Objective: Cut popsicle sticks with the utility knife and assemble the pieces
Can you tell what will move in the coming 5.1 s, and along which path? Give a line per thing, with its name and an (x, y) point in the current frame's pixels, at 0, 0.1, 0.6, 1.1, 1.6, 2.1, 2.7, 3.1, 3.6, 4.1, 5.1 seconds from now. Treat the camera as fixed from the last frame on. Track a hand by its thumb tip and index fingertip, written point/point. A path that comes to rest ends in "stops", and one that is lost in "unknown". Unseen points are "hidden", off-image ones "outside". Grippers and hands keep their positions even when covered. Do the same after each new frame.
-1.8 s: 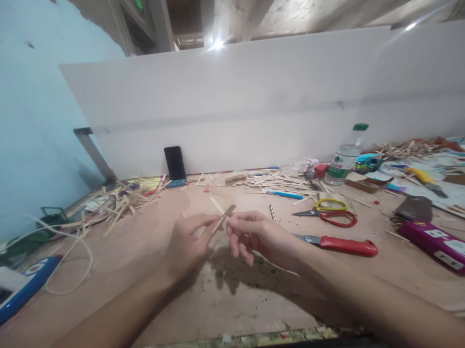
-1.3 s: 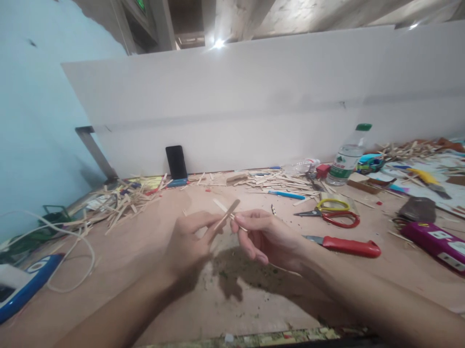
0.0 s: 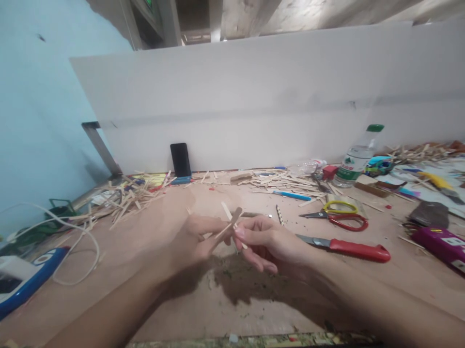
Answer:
crossed wooden popsicle stick assembly: (233, 222) (234, 222) (231, 214) (232, 220) (233, 216) (229, 237) (227, 247) (227, 247) (227, 252) stops
left hand: (232, 230)/(233, 251) (232, 231)/(234, 251) (229, 222)/(230, 239) (228, 230)/(227, 249) (228, 220)/(232, 230) (229, 214)/(227, 223) (238, 223)/(226, 239) (239, 222)/(226, 238) (239, 229)/(224, 245) (235, 229)/(222, 247) (231, 235)/(216, 248)
right hand: (232, 227)/(241, 249) (230, 228)/(240, 248) (231, 223)/(233, 242) (230, 229)/(241, 252) (234, 225)/(244, 249) (222, 248)/(242, 270) (236, 239)/(231, 251) (246, 243)/(247, 263) (237, 245)/(246, 254) (240, 259)/(255, 267) (239, 267)/(251, 271)

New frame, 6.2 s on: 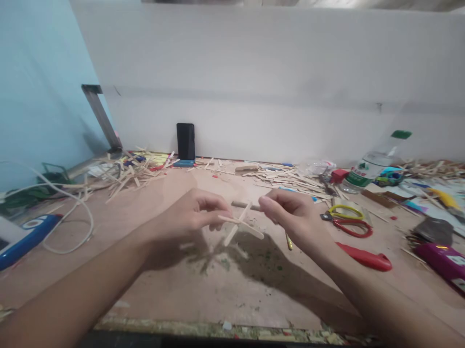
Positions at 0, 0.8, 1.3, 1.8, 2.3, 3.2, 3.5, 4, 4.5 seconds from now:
crossed wooden popsicle stick assembly: (239, 222) (247, 240) (249, 252) (241, 217) (232, 223) (233, 221) (246, 205) (244, 214) (244, 221)
left hand: (235, 217)/(230, 228) (238, 231)/(239, 244) (246, 246)/(238, 255) (236, 200)/(238, 206) (239, 206)/(234, 222) (243, 208)/(237, 223) (238, 199)/(235, 213) (235, 211)/(231, 230) (240, 213)/(231, 239)
right hand: (252, 201)/(258, 220) (246, 221)/(256, 236) (246, 249)/(253, 253) (243, 215)/(249, 233) (244, 226)/(249, 247) (238, 219)/(242, 235) (253, 203)/(251, 208) (257, 220)/(244, 221) (256, 228)/(239, 234)

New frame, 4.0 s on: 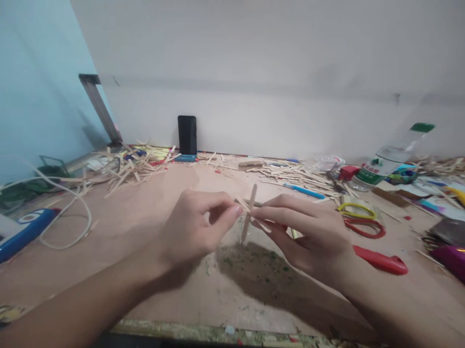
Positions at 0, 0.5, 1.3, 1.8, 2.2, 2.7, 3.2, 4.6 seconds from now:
left hand: (240, 208)/(235, 229) (244, 210)/(235, 240) (235, 197)/(232, 214) (254, 209)/(244, 234) (253, 207)/(247, 227) (253, 218)/(249, 245) (260, 221)/(241, 251) (254, 216)/(248, 217)
right hand: (264, 219)/(249, 220) (263, 227)/(243, 234) (254, 214)/(257, 232) (255, 213)/(250, 227) (258, 213)/(255, 230) (257, 214)/(256, 233) (258, 216)/(256, 238) (246, 215)/(242, 225)

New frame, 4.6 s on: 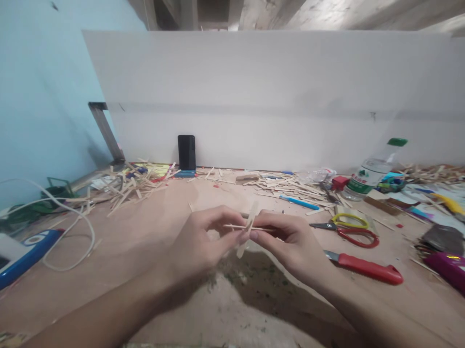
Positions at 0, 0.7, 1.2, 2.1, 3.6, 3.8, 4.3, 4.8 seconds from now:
left hand: (251, 231)/(247, 232) (252, 234)/(258, 228) (250, 232)/(248, 227) (237, 226)/(243, 230) (238, 234)/(240, 247) (237, 233)/(243, 244) (240, 231)/(248, 241) (241, 238)/(248, 246)
right hand: (245, 231)/(242, 240) (246, 232)/(252, 249) (248, 232)/(247, 242) (248, 225)/(257, 249) (243, 231)/(265, 256) (243, 227)/(260, 255) (246, 229)/(264, 265) (251, 229)/(256, 258)

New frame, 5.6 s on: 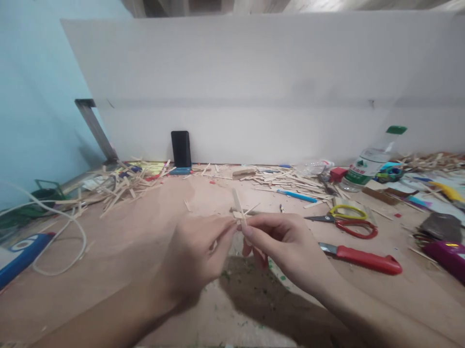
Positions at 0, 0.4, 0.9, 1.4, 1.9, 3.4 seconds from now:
left hand: (236, 228)/(236, 245) (235, 233)/(237, 243) (233, 233)/(232, 248) (238, 233)/(230, 252) (237, 224)/(241, 232) (231, 226)/(238, 238)
right hand: (237, 230)/(238, 245) (244, 223)/(259, 255) (244, 231)/(251, 253) (238, 221)/(246, 241) (246, 221)/(243, 237) (242, 225)/(249, 244)

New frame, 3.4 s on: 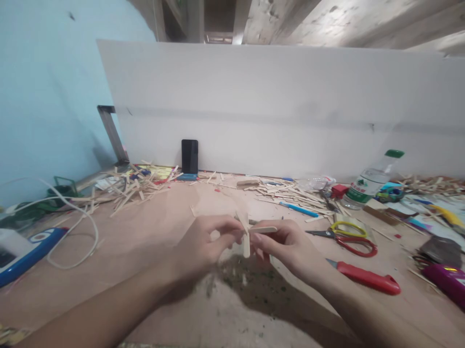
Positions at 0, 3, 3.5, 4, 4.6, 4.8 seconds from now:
crossed wooden popsicle stick assembly: (247, 230) (239, 223) (236, 225) (236, 218) (229, 211) (229, 213)
left hand: (238, 232)/(244, 244) (237, 231)/(240, 231) (237, 232)/(237, 233) (237, 222)/(233, 226) (232, 213)/(224, 227) (232, 210)/(223, 229)

